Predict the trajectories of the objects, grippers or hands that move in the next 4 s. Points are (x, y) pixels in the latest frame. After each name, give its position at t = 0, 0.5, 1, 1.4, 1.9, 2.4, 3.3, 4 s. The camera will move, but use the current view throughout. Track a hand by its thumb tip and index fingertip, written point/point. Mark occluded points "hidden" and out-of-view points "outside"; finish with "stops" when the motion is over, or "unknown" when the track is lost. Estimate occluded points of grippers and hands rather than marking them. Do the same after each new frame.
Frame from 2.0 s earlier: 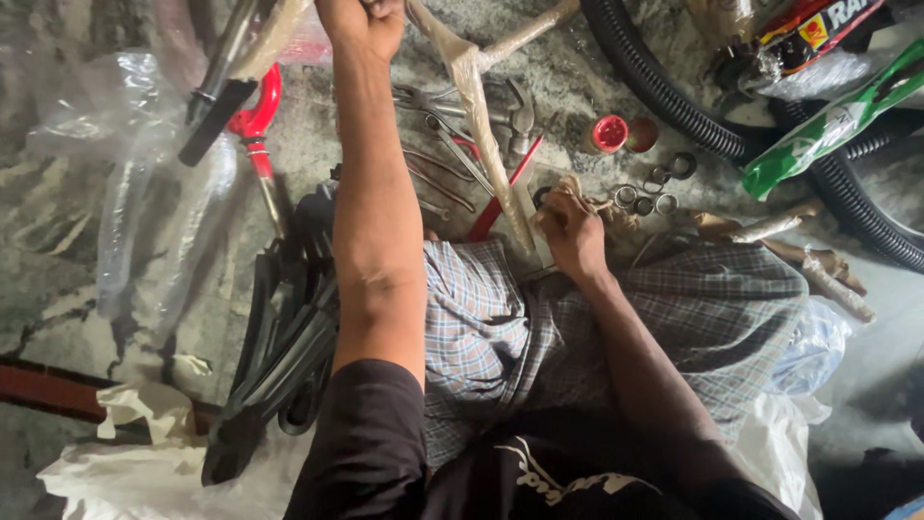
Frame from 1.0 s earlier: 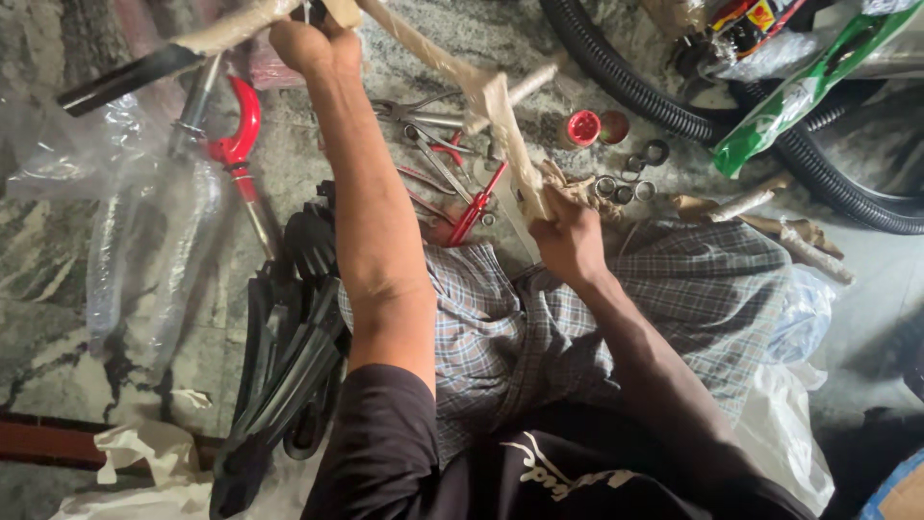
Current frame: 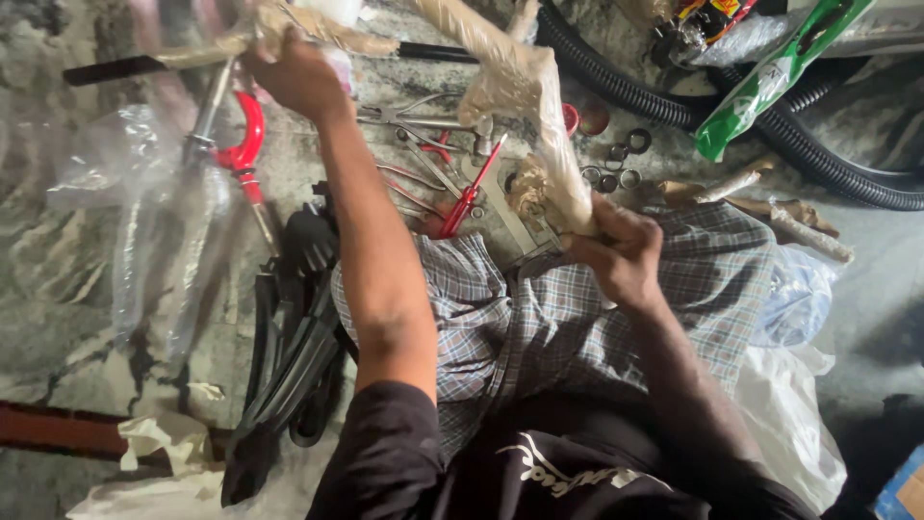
fully wrapped handlebar with black stem: (520, 69) (403, 75) (329, 54) (297, 64) (339, 64) (362, 70) (388, 44) (391, 45)
wrapped handlebar with bare black ends: (286, 26) (183, 152) stops
clear plastic film strip: hidden hidden (478, 188) (477, 204) (500, 179) (537, 129) (510, 194) (533, 184)
brown paper strip: hidden hidden hidden hidden (440, 181) (453, 174) (467, 191) (488, 176)
left hand: (290, 19)/(268, 20) (403, 89)/(393, 76) (340, 97)/(364, 65) (307, 95)/(345, 60) (359, 83)/(367, 71) (370, 86)/(375, 90) (364, 113)/(399, 108) (390, 107)/(338, 58)
right hand: (571, 235)/(571, 201) (496, 275)/(479, 244) (489, 207)/(483, 181) (495, 240)/(486, 241) (521, 191)/(508, 190) (524, 191)/(513, 161) (506, 226)/(507, 209) (519, 216)/(520, 197)

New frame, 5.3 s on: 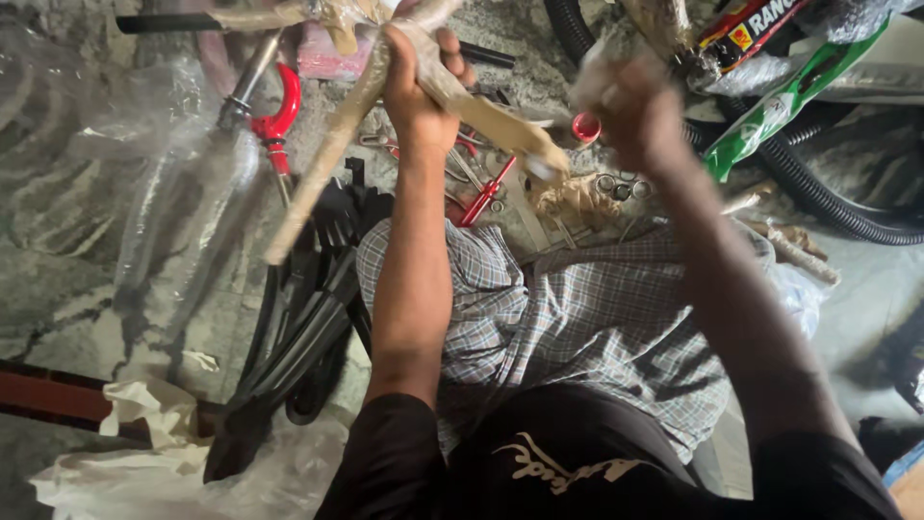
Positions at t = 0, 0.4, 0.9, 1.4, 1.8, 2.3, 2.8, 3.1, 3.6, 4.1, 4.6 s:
fully wrapped handlebar with black stem: (411, 32) (405, 37) (483, 51) (405, 17) (432, 33) (435, 41) (391, 65) (362, 77) (405, 86) (373, 93) (437, 96)
clear plastic film strip: (595, 75) (520, 208) (616, 32) (458, 121) (512, 54) (527, 93) (545, 151) (644, 383) (553, 290) (661, 232) (720, 251)
brown paper strip: (505, 130) (560, 115) (532, 211) (550, 76) (526, 30) (520, 28) (443, 38) (370, 47) (419, 87) (367, 92) (444, 90)
left hand: (392, 40)/(418, 5) (423, 50)/(414, 13) (438, 57)/(490, 18) (375, 30)/outside (439, 26)/(430, 0) (458, 29)/(449, 34) (376, 50)/(390, 38) (325, 53)/(356, 47) (363, 46)/(396, 39) (342, 62)/(377, 48) (406, 49)/(427, 45)
right hand: (597, 96)/(600, 96) (585, 236)/(532, 211) (620, 60)/(619, 51) (480, 168)/(475, 149) (560, 64)/(538, 64) (628, 97)/(572, 101) (597, 135)/(595, 140) (695, 357)/(657, 341) (572, 288)/(563, 262) (695, 261)/(685, 251) (831, 313)/(840, 312)

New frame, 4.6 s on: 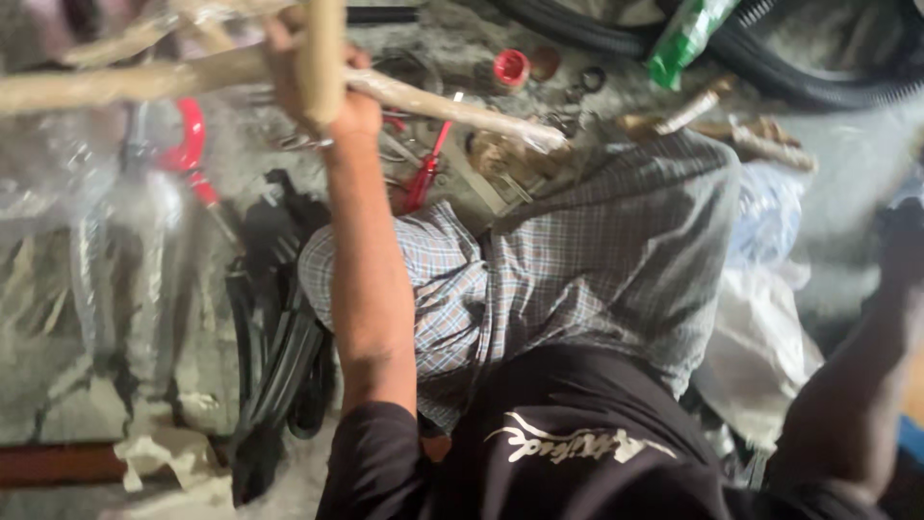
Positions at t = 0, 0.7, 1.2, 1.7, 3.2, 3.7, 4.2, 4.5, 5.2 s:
fully wrapped handlebar with black stem: (318, 69) (330, 62) (311, 47) (305, 43) (358, 40) (306, 67) (297, 60) (285, 74) (314, 96)
clear plastic film strip: (656, 174) (808, 219) stops
brown paper strip: (323, 61) (431, 109) (414, 99) (402, 52) hidden (483, 79) (438, 143) (424, 200) (429, 198)
left hand: (261, 27)/(285, 13) (358, 35)/(352, 30) outside/(307, 16) (253, 1)/(295, 14) (389, 26)/(368, 7) (292, 52)/(298, 47) (254, 28)/(281, 32) (234, 49)/(260, 46) (278, 73)/(303, 70)
right hand: (798, 182)/(806, 179) (476, 94)/(455, 71) (477, 139)/(469, 146) (427, 110)/(441, 11) unknown

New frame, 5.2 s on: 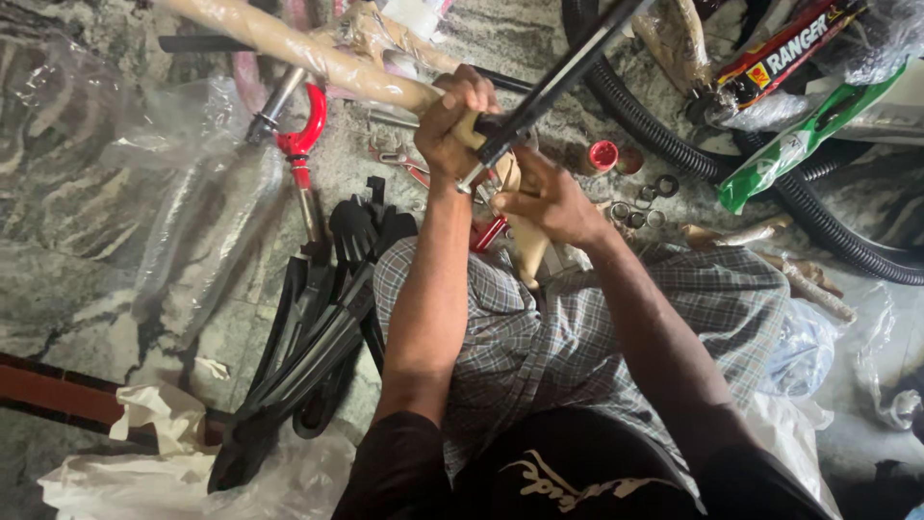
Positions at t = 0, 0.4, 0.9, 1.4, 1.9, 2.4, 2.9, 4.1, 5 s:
fully wrapped handlebar with black stem: (469, 123) (510, 125) (487, 102) (496, 91) (552, 97) (503, 116) (512, 124) (547, 136) (522, 130)
brown paper strip: (527, 231) (545, 165) (528, 151) (551, 121) (617, 65) (566, 99) (576, 120) (616, 170) (563, 173)
left hand: (452, 98)/(470, 102) (520, 126)/(537, 108) (448, 109)/(507, 81) (422, 84)/(511, 73) (520, 78)/(569, 84) (490, 100)/(509, 62) (533, 121)/(543, 86) (558, 86)/(556, 98) (534, 72)/(527, 79)
right hand: (497, 200)/(506, 155) (549, 168)/(560, 135) (557, 145)/(574, 109) (559, 127)/(549, 114) (640, 72)/(628, 54) (580, 117)/(567, 94) (595, 113)/(572, 104) (639, 175)/(607, 162) (570, 176)/(545, 173)

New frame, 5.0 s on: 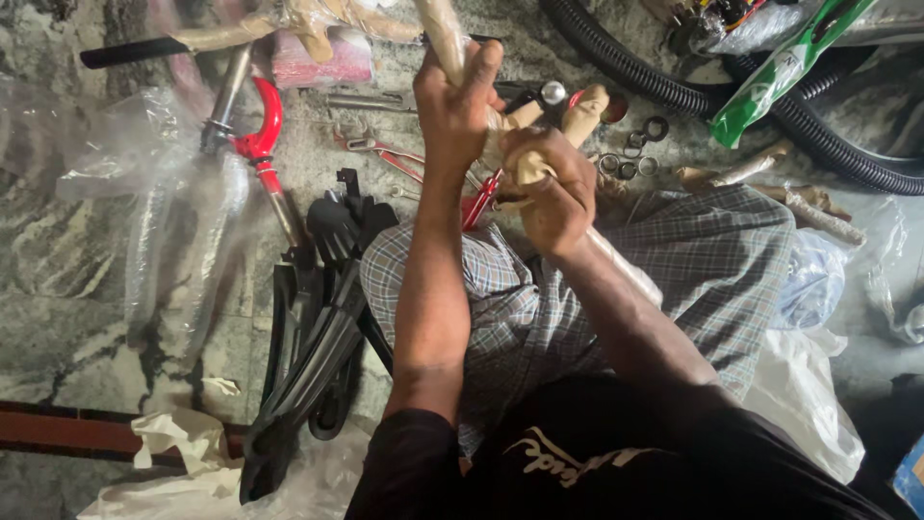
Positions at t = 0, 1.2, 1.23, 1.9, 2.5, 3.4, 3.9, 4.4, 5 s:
fully wrapped handlebar with black stem: (488, 116) (425, 87) (420, 88) (455, 134) (495, 160) (598, 162) (625, 169) (632, 176) (611, 170)
brown paper strip: (537, 162) (498, 231) (481, 239) (577, 340) (616, 235) outside (877, 322) (870, 326) (796, 323)
left hand: (489, 51)/(485, 56) (398, 25)/(397, 22) (385, 29)/(390, 27) (348, 84)/(407, 94) (442, 39)/(476, 77) (604, 151)/(603, 148) (646, 135)/(626, 148) (663, 145)/(635, 154) (634, 161)/(622, 142)
right hand: (545, 165)/(517, 163) (508, 183)/(488, 175) (485, 199)/(473, 185) (607, 119)/(582, 153) (700, 138)/(665, 152) (599, 226)/(634, 194) (597, 207)/(626, 196) (595, 203)/(627, 194) (599, 194)/(620, 183)

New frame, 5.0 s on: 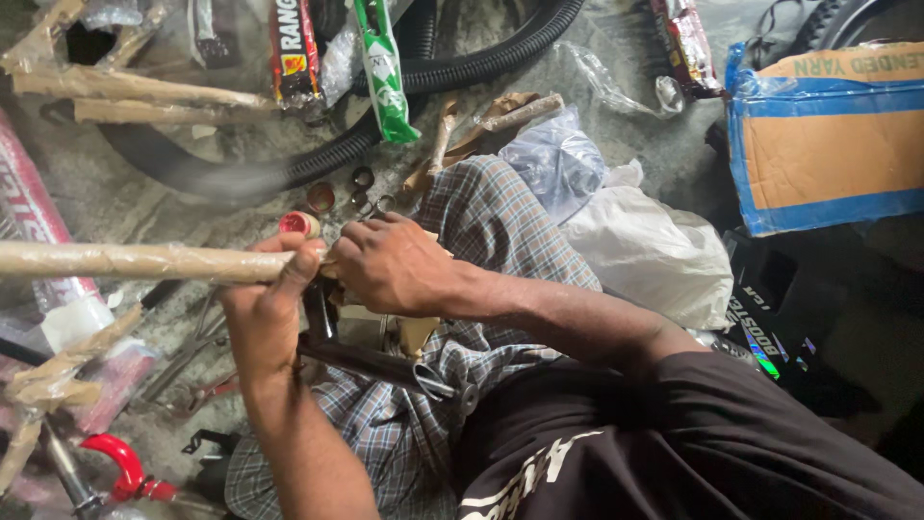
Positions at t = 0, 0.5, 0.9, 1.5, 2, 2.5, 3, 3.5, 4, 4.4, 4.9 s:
fully wrapped handlebar with black stem: (318, 267) (305, 276) (304, 293) (300, 304) (289, 318) (274, 382) (278, 371) (281, 363) (209, 371) (216, 362) (207, 363)
brown paper strip: (416, 329) (406, 312) (320, 362) (315, 358) (313, 373) (294, 411) (315, 388) (390, 393) (546, 174) stops
left hand: (315, 253)/(308, 238) (323, 299)/(318, 264) (320, 306)/(309, 288) (311, 324)/(301, 305) (290, 337)/(297, 324) (271, 379)/(275, 367) (274, 369)/(271, 350) (262, 356)/(262, 350) (170, 373)/(179, 365) (178, 365)/(177, 347) (178, 363)/(188, 352)
right hand: (343, 277)/(348, 254) (340, 294)/(344, 276) (340, 304)/(358, 293) (341, 297)/(345, 299) (322, 294)/(319, 289) (302, 393)/(290, 366) (295, 376)/(296, 361) (447, 363)/(438, 346) unknown

